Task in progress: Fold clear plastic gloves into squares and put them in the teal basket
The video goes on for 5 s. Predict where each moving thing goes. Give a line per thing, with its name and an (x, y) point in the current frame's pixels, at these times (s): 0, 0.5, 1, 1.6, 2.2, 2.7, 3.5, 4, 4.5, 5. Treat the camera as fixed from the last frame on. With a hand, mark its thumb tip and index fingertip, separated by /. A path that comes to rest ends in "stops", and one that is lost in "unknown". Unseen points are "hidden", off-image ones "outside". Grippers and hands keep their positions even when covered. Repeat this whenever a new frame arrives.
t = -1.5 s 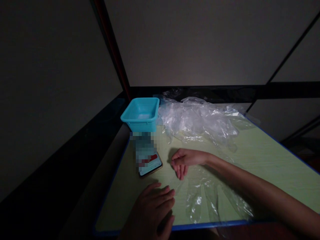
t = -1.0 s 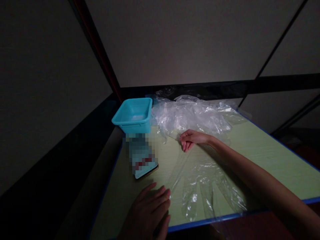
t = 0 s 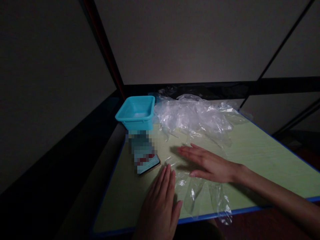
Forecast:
clear plastic glove: (199, 173) (201, 174) (200, 172) (201, 169) (200, 167) stops
left hand: (175, 197)/(178, 172) (167, 207)/(178, 190) (169, 207)/(177, 190) (169, 209)/(178, 188) (165, 199)/(167, 175) (173, 213)/(184, 196) (187, 219)/(185, 196) (177, 212)/(180, 197) (184, 217)/(182, 199) (180, 214)/(182, 201)
right hand: (190, 178)/(177, 155) (170, 159)/(180, 171) (170, 165)/(180, 170) (192, 134)/(194, 138) (201, 168)/(190, 153) (197, 165)/(189, 149) (200, 201)/(182, 175) (200, 203)/(183, 174) (204, 225)/(181, 181) (206, 154)/(199, 137)

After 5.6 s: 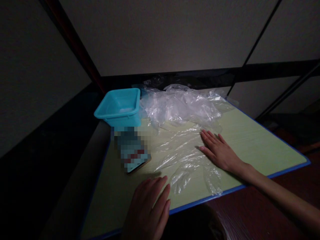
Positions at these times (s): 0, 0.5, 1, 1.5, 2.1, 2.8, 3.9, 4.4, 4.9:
left hand: (163, 197)/(172, 188) (176, 202)/(179, 192) (179, 207)/(177, 195) (177, 205)/(177, 194) (167, 198)/(172, 183) (197, 215)/(196, 189) (189, 193)/(193, 189) (188, 193)/(193, 190) (192, 196)/(194, 191)
right hand: (199, 149)/(199, 131) (189, 186)/(180, 155) (194, 209)/(178, 170) (208, 155)/(201, 137) (204, 152)/(204, 136) (207, 151)/(202, 137) (205, 207)/(194, 165) (220, 167)/(216, 144) (208, 159)/(206, 137)

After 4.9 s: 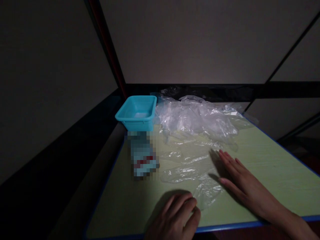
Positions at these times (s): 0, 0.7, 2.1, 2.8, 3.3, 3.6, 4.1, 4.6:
clear plastic glove: (206, 170) (202, 176) (208, 177) (210, 177) (211, 178) (209, 178) (208, 181) (210, 182)
left hand: (199, 217)/(201, 213) (201, 237)/(196, 204) (201, 189)/(184, 162) (201, 190)/(184, 163) (201, 190)/(184, 163) (200, 188)/(184, 163) (200, 191)/(184, 161) (191, 166)/(187, 150)
right hand: (220, 179)/(219, 154) (193, 176)/(190, 152) (216, 170)/(214, 149) (229, 165)/(227, 146) (231, 163)/(228, 146) (230, 162)/(228, 144) (193, 179)/(189, 153) (197, 174)/(192, 152)

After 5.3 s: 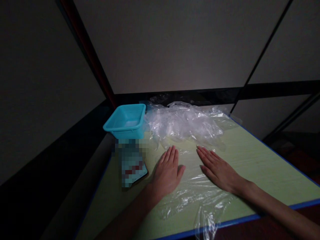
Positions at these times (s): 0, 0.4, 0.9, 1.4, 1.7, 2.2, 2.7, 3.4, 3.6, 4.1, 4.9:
left hand: (184, 166)/(177, 151) (186, 167)/(178, 151) (191, 170)/(172, 150) (193, 171)/(173, 150) (187, 169)/(176, 149) (190, 170)/(173, 150) (189, 171)/(173, 150) (190, 171)/(173, 150) (186, 171)/(179, 151) (190, 171)/(173, 150) unknown
right hand: (201, 167)/(196, 151) (214, 166)/(210, 149) (216, 165)/(212, 151) (213, 157)/(208, 144) (169, 169)/(167, 150) (188, 171)/(181, 152) (208, 167)/(201, 149) (200, 169)/(194, 147) (173, 181)/(169, 155) (193, 175)/(189, 153) (203, 171)/(199, 150)

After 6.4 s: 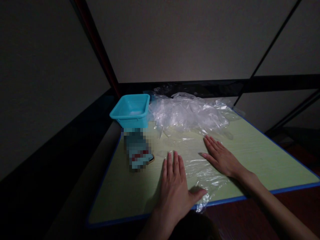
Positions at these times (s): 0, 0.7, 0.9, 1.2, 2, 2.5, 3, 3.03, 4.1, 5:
left hand: (207, 190)/(180, 157) (202, 190)/(174, 159) (199, 191)/(172, 160) (189, 181)/(172, 156) (162, 155)/(168, 158) (156, 155)/(167, 150) (158, 172)/(168, 160) (159, 172)/(168, 161) (193, 195)/(171, 160) (198, 200)/(170, 161)

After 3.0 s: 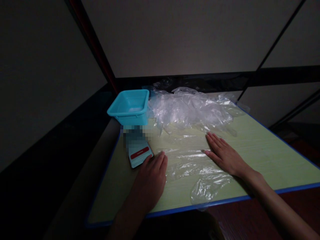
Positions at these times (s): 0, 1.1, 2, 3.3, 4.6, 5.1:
left hand: (159, 171)/(169, 159) (194, 194)/(172, 158) (200, 199)/(171, 159) (194, 199)/(169, 160) (199, 199)/(170, 160) (199, 199)/(170, 159)
right hand: (205, 153)/(205, 134) (204, 153)/(205, 136) (210, 150)/(211, 132) (213, 163)/(209, 143) (197, 153)/(195, 135) (213, 152)/(209, 136)

